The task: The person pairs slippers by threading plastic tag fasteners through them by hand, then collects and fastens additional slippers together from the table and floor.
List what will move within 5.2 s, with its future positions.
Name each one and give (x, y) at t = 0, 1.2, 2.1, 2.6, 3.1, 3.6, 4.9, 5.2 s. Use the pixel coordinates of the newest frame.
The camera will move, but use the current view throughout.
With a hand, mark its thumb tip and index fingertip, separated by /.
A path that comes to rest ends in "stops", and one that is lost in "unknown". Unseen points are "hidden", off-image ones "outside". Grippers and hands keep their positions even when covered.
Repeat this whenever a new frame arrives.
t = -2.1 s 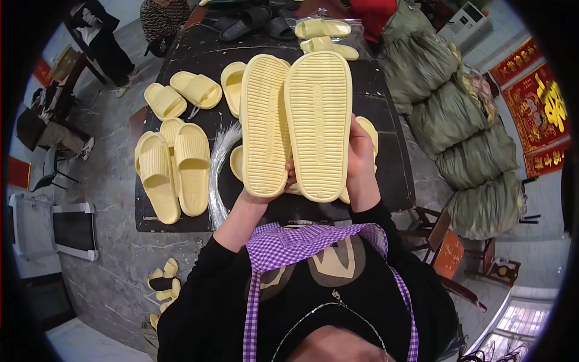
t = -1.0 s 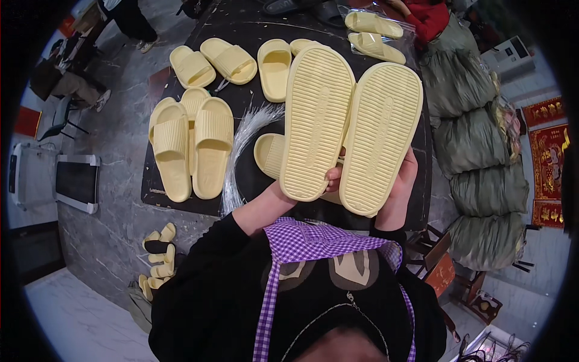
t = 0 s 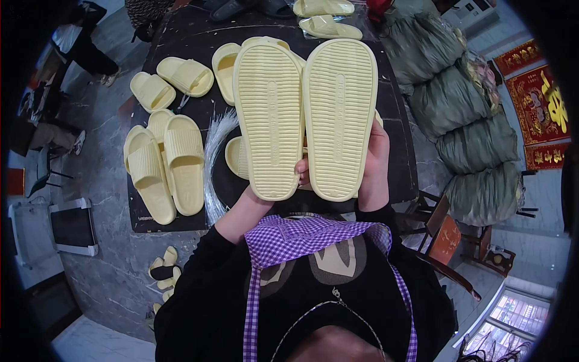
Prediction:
yellow slide slipper: (270, 119) (304, 115) (396, 180) (369, 136) (383, 109) (298, 144) (273, 162) (273, 162)
yellow slide slipper: (339, 119) (351, 113) (408, 158) (384, 132) (404, 110) (321, 138) (310, 159) (310, 159)
yellow slide slipper: (240, 157) (240, 157) (240, 157) (299, 111) (297, 66) (291, 69) stops
yellow slide slipper: hidden hidden (310, 168) (337, 121) (330, 81) (328, 75) stops
nested pair of yellow slippers: (362, 148) (362, 148) (362, 148) (362, 148) (342, 111) (358, 106) stops
yellow slide slipper: (225, 72) (225, 72) (225, 72) (225, 72) (236, 50) stops
yellow slide slipper: hidden (272, 105) (272, 105) (272, 105) (270, 46) (267, 42) stops
yellow slide slipper: hidden hidden (316, 104) (316, 104) (309, 45) (305, 41) stops
yellow slide slipper: (266, 43) (266, 43) (266, 43) (266, 43) (268, 21) hidden (250, 26) hidden
left hand: (265, 136)/(309, 139) (294, 146)/(287, 132) (259, 183)/(235, 168) (300, 138)/(260, 114) (285, 90)/(259, 70) (233, 172)/(227, 162) (225, 145)/(223, 147) (243, 160)/(240, 160)
right hand: (372, 113)/(353, 102) (358, 118)/(354, 110) (410, 176)/(412, 170) (380, 130)/(379, 132) (403, 108)/(401, 110) (316, 130)/(310, 122) (297, 168)/(297, 168) (261, 159)/(258, 162)

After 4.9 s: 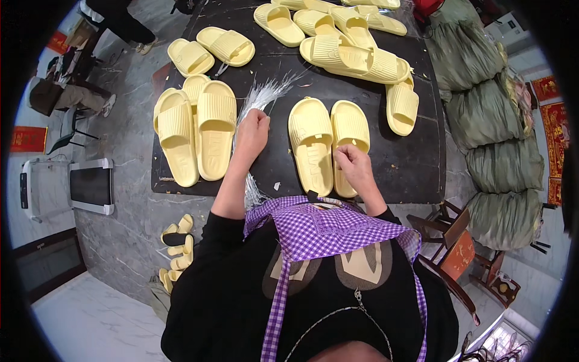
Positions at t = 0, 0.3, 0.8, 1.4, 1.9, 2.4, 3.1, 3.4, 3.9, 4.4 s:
thin clear plastic tag fastener: hidden (289, 133) (341, 136) (343, 142) (345, 171) (366, 151) (356, 131) (355, 130) (354, 128) (347, 134)
left hand: (265, 118)/(263, 120) (283, 136)/(280, 134) (264, 152)/(262, 150) (318, 144)/(319, 141) (339, 180)/(337, 186) (356, 151)/(357, 155) (359, 138)/(362, 140) (359, 139)/(361, 140) (346, 149)/(350, 147) (334, 154)/(339, 155)
right hand: (336, 153)/(336, 153) (302, 137)/(298, 140) (353, 119)/(352, 124) (370, 138)/(366, 141) (353, 158)/(352, 163) (378, 135)/(375, 137) (347, 111)/(355, 114) (345, 112)/(345, 116) (351, 107)/(353, 106) (353, 109)/(354, 110)

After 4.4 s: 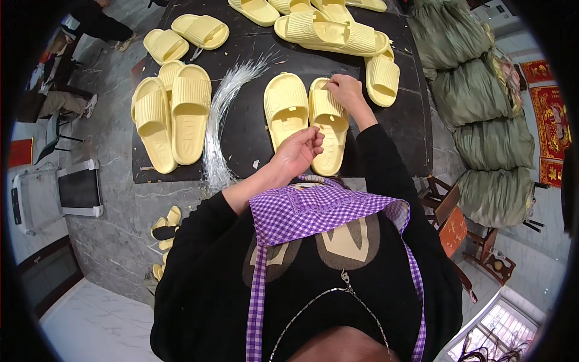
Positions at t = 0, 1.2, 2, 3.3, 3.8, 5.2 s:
thin clear plastic tag fastener: (324, 109) (310, 101) (308, 92) (316, 82) (320, 83) (319, 87)
left hand: (311, 128)/(316, 130) (301, 114)/(304, 116) (304, 119)/(304, 125) (313, 82)/(315, 81) (317, 80)/(318, 80) (317, 88)/(317, 88)
right hand: (329, 84)/(331, 85) (319, 84)/(321, 86) (318, 83)/(315, 81) (322, 86)/(320, 84) (323, 86)/(322, 87) (323, 90)/(325, 91)

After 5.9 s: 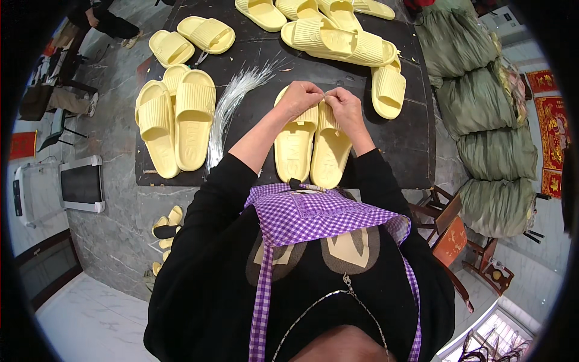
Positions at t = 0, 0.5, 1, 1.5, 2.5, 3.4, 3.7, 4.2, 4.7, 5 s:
yellow slide slipper: (295, 134) (297, 134) (237, 50) (205, 26) stops
yellow slide slipper: (332, 140) (334, 142) (290, 40) (234, 21) stops
yellow slide slipper: (319, 37) (319, 37) (319, 37) (319, 37) (321, 42) (307, 123) stops
yellow slide slipper: (361, 50) (361, 50) (361, 50) (361, 50) (399, 70) (353, 128) stops
thin clear plastic tag fastener: hidden hidden hidden hidden hidden hidden hidden hidden (256, 88) (269, 81)
left hand: (321, 98)/(321, 97) (282, 132)/(274, 120) (220, 57)/(216, 51) (209, 43)/(198, 38) (280, 23)/(281, 24) (235, 101)/(233, 96) (233, 99)/(233, 97) (237, 97)/(234, 97) (244, 99)/(242, 98) (242, 106)/(240, 105)
right hand: (329, 98)/(328, 96) (352, 150)/(355, 137) (326, 51)/(330, 34) (369, 81)/(370, 71) (420, 82)/(426, 70) (327, 96)/(323, 90) (318, 102)/(314, 97) (285, 86)/(283, 81) (260, 84)/(258, 83) (283, 72)/(281, 73)

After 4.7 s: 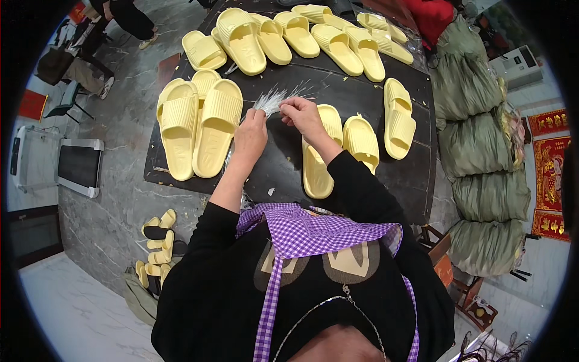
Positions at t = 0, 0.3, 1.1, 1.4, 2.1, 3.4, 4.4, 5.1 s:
yellow slide slipper: (361, 150) (361, 150) (361, 150) (361, 150) (361, 150) (361, 150) (361, 150) (360, 163)
bundle of clear plastic tag fasteners: (252, 125) (251, 127) (249, 122) (254, 117) (264, 111) (261, 128) stops
thin clear plastic tag fastener: (278, 110) (292, 106) (352, 96) (379, 106) (389, 151) (350, 184) (365, 158) (361, 145)
left hand: (264, 118)/(263, 117) (261, 124)/(259, 123) (247, 143)/(246, 138) (264, 127)/(254, 113) (274, 112)/(267, 100) (334, 190)/(331, 191) (362, 165)/(362, 166) (365, 161)/(366, 163)
right hand: (282, 107)/(280, 105) (306, 99)/(304, 100) (370, 80)/(369, 82) (402, 91)/(401, 94) (407, 143)/(406, 144) (369, 172)/(364, 171) (376, 127)/(374, 124) (354, 124)/(357, 125)

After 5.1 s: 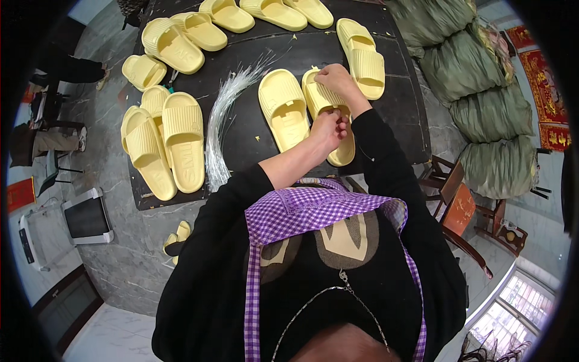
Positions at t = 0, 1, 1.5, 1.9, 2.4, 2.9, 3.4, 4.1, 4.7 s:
yellow slide slipper: (284, 111) (284, 111) (284, 111) (284, 111) (284, 117) (284, 117) (289, 115) (286, 133) (285, 134)
yellow slide slipper: (328, 115) (327, 116) (328, 121) (327, 128) (328, 127) (324, 123) (326, 123) (324, 132) (324, 133)
thin clear plastic tag fastener: (329, 96) (320, 97) (317, 106) (319, 114) (309, 96) (294, 89) (307, 86) stops
left hand: (339, 110)/(340, 112) (309, 119)/(313, 116) (306, 133)/(310, 134) (299, 144)/(304, 146) (294, 109)/(297, 111) (296, 105)/(298, 107) (301, 103)/(304, 100) (300, 85)/(299, 83) (301, 86)/(304, 87)
right hand: (315, 77)/(319, 77) (321, 72)/(323, 70) (323, 77)/(325, 76) (324, 85)/(326, 83) (321, 80)/(322, 78) (302, 79)/(300, 79) (314, 81)/(311, 78) (313, 86)/(313, 84) (313, 87)/(312, 86)

